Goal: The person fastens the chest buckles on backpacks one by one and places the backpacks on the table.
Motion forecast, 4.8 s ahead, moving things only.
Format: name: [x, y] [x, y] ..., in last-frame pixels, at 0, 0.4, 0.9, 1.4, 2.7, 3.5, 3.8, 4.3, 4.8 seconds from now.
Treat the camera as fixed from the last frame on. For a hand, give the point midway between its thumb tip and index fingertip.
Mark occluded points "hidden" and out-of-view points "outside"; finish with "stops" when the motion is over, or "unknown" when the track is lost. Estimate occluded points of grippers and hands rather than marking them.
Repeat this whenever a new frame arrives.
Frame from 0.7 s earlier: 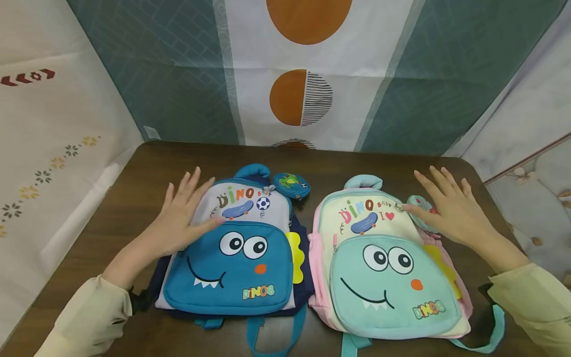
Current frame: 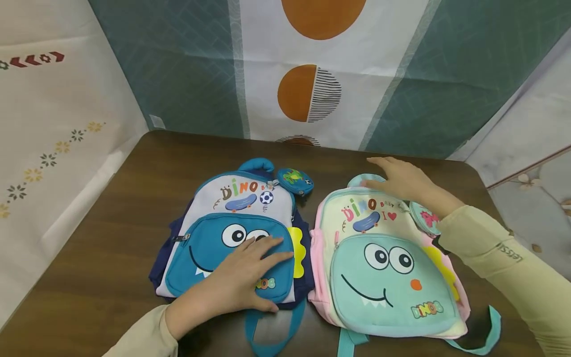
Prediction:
blue dinosaur backpack: [234, 241] [234, 241] [234, 242] [236, 240] [242, 200] [217, 232] [182, 221] [225, 225] [235, 248]
left hand: [283, 283] [285, 286] [283, 289] [283, 254] [239, 223] [148, 245] [104, 252] [137, 231] [177, 222]
right hand: [364, 171] [315, 182] [287, 216] [282, 204] [220, 204] [280, 164] [296, 182] [314, 228] [294, 249]

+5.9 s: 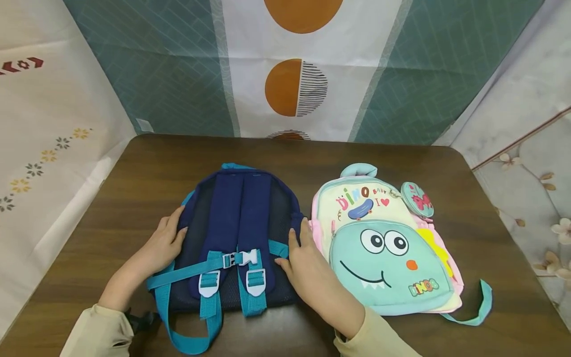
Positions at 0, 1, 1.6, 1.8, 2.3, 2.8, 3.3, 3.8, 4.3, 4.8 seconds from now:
left hand: [181, 218] [233, 267] [225, 262] [221, 261] [220, 261] [218, 257] [216, 253] [219, 254] [221, 256] [226, 249]
right hand: [280, 245] [242, 255] [234, 252] [227, 255] [225, 259] [226, 248] [236, 253] stops

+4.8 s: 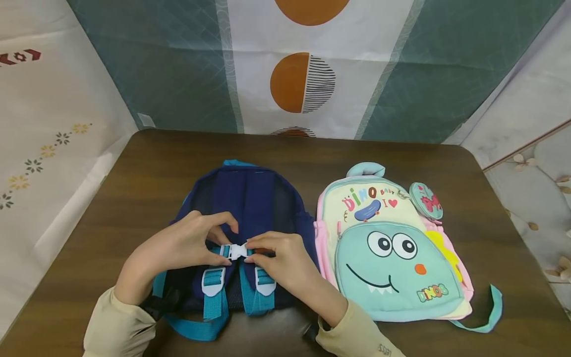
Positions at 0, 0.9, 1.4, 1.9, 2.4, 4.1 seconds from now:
left hand: [229, 251] [233, 255] [285, 228] [333, 184] [333, 189] unknown
right hand: [242, 253] [239, 269] [298, 312] [373, 319] [385, 300] unknown

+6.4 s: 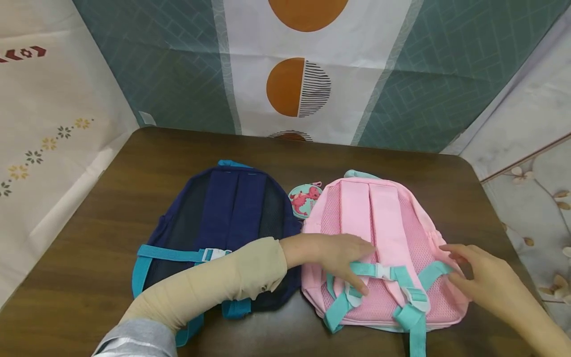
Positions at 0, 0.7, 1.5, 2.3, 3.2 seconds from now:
right hand: [439, 263] [384, 277] [394, 279] [393, 278] unknown

